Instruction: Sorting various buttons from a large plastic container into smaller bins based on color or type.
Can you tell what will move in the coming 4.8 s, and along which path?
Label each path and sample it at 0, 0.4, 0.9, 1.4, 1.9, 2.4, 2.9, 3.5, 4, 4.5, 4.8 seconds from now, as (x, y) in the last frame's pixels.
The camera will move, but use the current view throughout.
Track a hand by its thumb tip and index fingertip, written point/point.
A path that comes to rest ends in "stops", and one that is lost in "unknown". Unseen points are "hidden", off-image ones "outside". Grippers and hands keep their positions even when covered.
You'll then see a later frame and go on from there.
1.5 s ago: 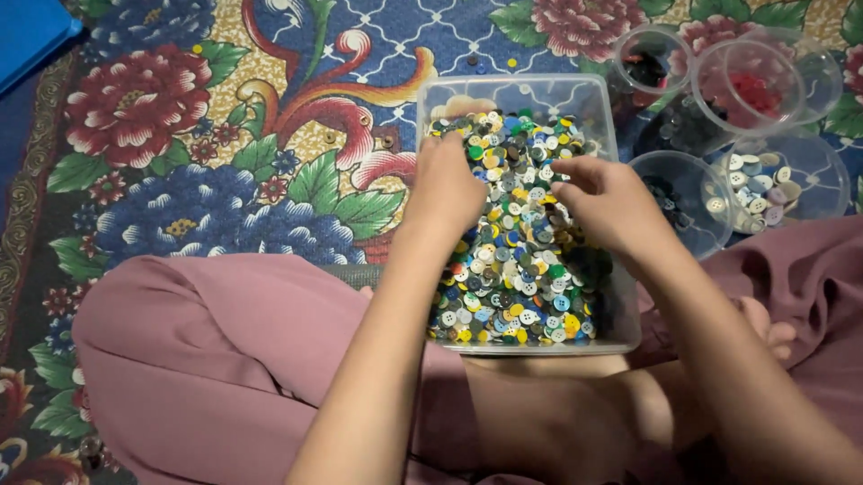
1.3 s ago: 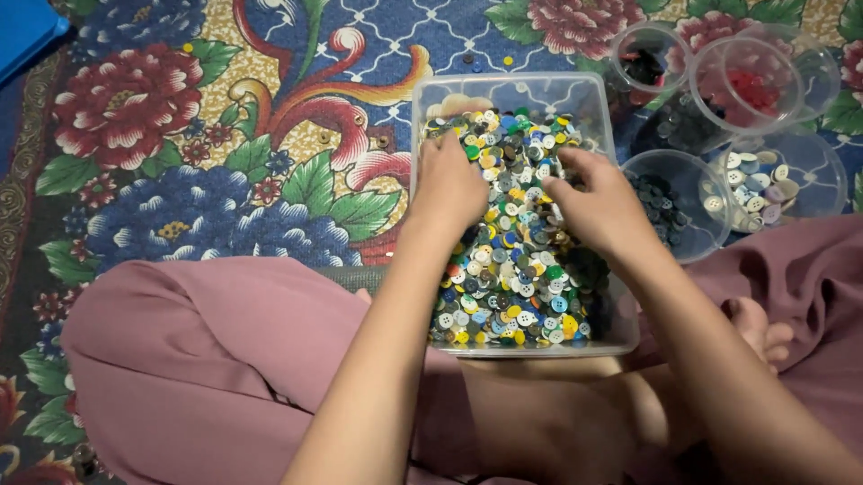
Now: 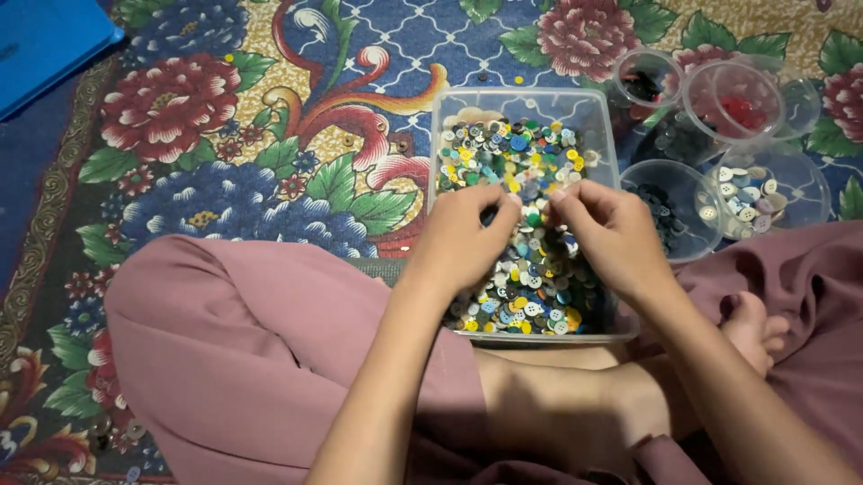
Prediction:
small dark button: hidden hidden hidden hidden hidden hidden (518, 152) (698, 87) hidden hidden hidden
small dark button: hidden hidden hidden hidden hidden hidden hidden hidden (549, 156) (596, 158) hidden
left hand: (510, 205)/(513, 222) (484, 163)/(490, 146) (472, 166)/(481, 146) (476, 153)/(482, 149) (474, 156)/(482, 147) (481, 149)/(484, 144) (475, 154)/(485, 135) (486, 137)/(485, 146) (544, 157)/(543, 157) (521, 170)/(526, 166) (456, 180)/(473, 156)
right hand: (557, 200)/(550, 219) (538, 157)/(526, 144) (544, 190)/(535, 190) (538, 159)/(529, 145) (536, 159)/(538, 157) (541, 145)/(537, 141) (530, 160)/(522, 154) (715, 92)/(713, 87) (558, 155)/(554, 154) (603, 140)/(602, 144) (700, 121)/(711, 98)

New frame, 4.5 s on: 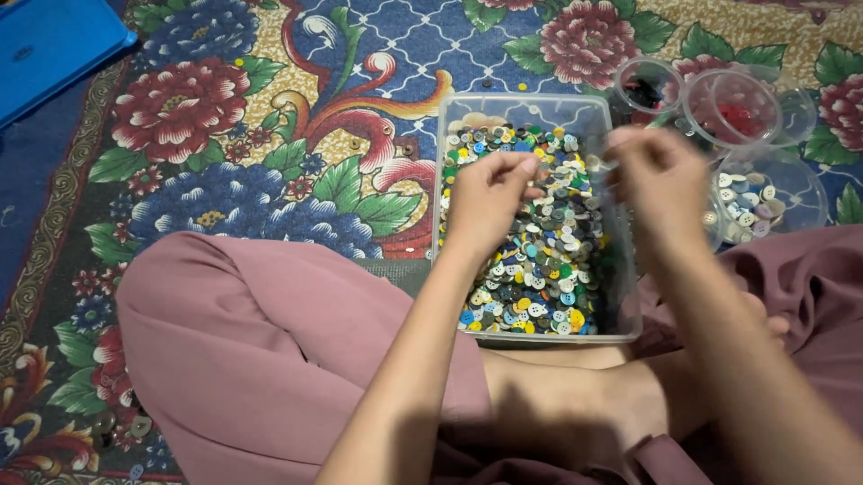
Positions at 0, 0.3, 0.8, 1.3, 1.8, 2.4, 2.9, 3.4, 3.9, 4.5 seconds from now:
small dark gray button: hidden hidden hidden hidden hidden hidden hidden (547, 146) (562, 164) hidden
left hand: (532, 165)/(536, 162) (466, 175)/(483, 152) (499, 151)/(507, 123) (494, 154)/(498, 129) (492, 177)/(496, 153) (501, 121)/(499, 128) (499, 121)/(500, 129) (540, 158)/(539, 149) (532, 177)/(533, 169) (501, 175)/(496, 172)
right hand: (613, 136)/(611, 141) (709, 119)/(720, 97) (539, 144)/(527, 122) (545, 141)/(533, 132) (521, 126)/(528, 125) (555, 136)/(552, 139) (550, 161)/(543, 149) (550, 160)/(547, 137) (572, 165)/(566, 170) (686, 182)/(688, 177)

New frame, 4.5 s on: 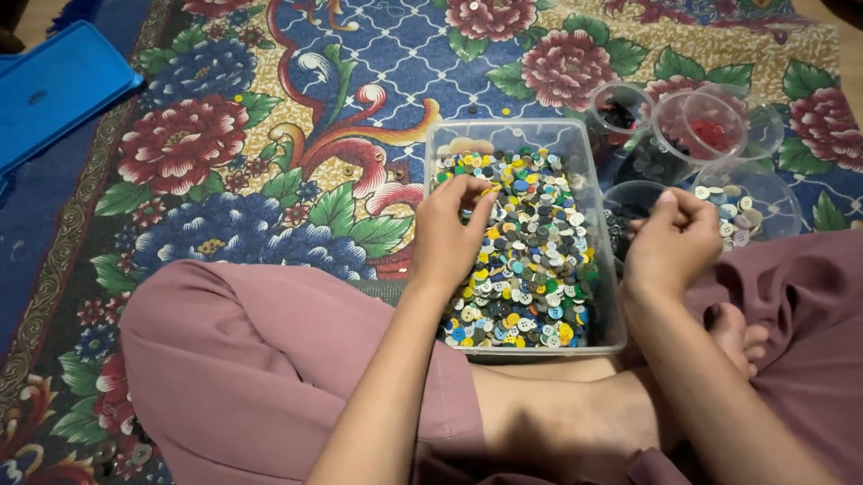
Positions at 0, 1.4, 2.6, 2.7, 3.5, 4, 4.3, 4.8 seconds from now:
small dark button: hidden hidden (562, 160) (606, 172) hidden hidden hidden hidden
small dark button: hidden hidden hidden hidden (567, 200) (573, 176) hidden hidden
left hand: (490, 198)/(485, 196) (478, 155)/(494, 142) (513, 162)/(515, 160) (557, 178)/(562, 170) (469, 208)/(459, 193) (469, 228)/(471, 208) (480, 230)/(483, 213) (439, 167)/(433, 167)
right hand: (669, 200)/(671, 195) (530, 165)/(525, 158) (556, 176)/(570, 166) (614, 181)/(623, 180) (581, 207)/(573, 203) (583, 183)/(582, 180) (635, 195)/(645, 187) (531, 211)/(528, 206)

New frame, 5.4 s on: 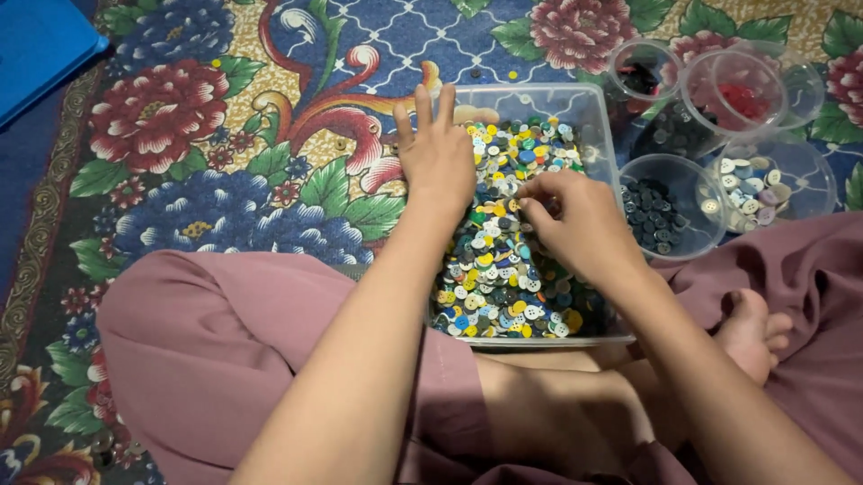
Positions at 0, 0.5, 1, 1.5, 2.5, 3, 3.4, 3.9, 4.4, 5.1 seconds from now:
left hand: (452, 151)/(448, 143) (505, 149)/(494, 145) (554, 158)/(549, 156) (454, 184)/(461, 148) (439, 198)/(449, 164) (442, 195)/(450, 165) (447, 195)/(452, 167) (486, 169)/(495, 166) (479, 159)/(480, 154) (476, 152)/(481, 149)
right hand: (530, 205)/(527, 201) (545, 182)/(535, 172) (563, 153)/(564, 146) (680, 121)/(678, 102) (482, 185)/(479, 182) (523, 146)/(516, 137) (495, 185)/(487, 180) (538, 194)/(534, 195) (530, 162)/(522, 155) (508, 165)/(506, 162)

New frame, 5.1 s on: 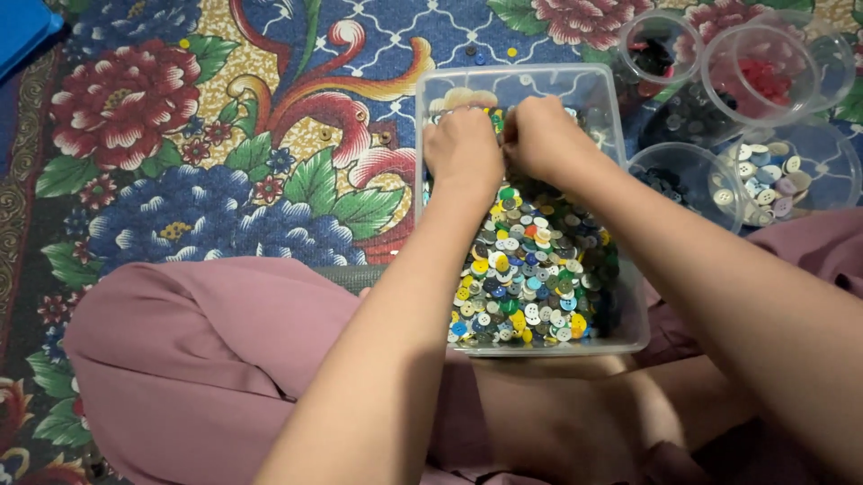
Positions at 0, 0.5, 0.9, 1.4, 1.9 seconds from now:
left hand: (472, 139)/(478, 135) (494, 138)/(495, 122) (525, 136)/(520, 118) (489, 154)/(497, 159) (469, 166)/(469, 154)
right hand: (506, 152)/(504, 148) (603, 108)/(586, 108) (649, 89)/(648, 78) (656, 163)/(671, 172) (553, 160)/(542, 149)

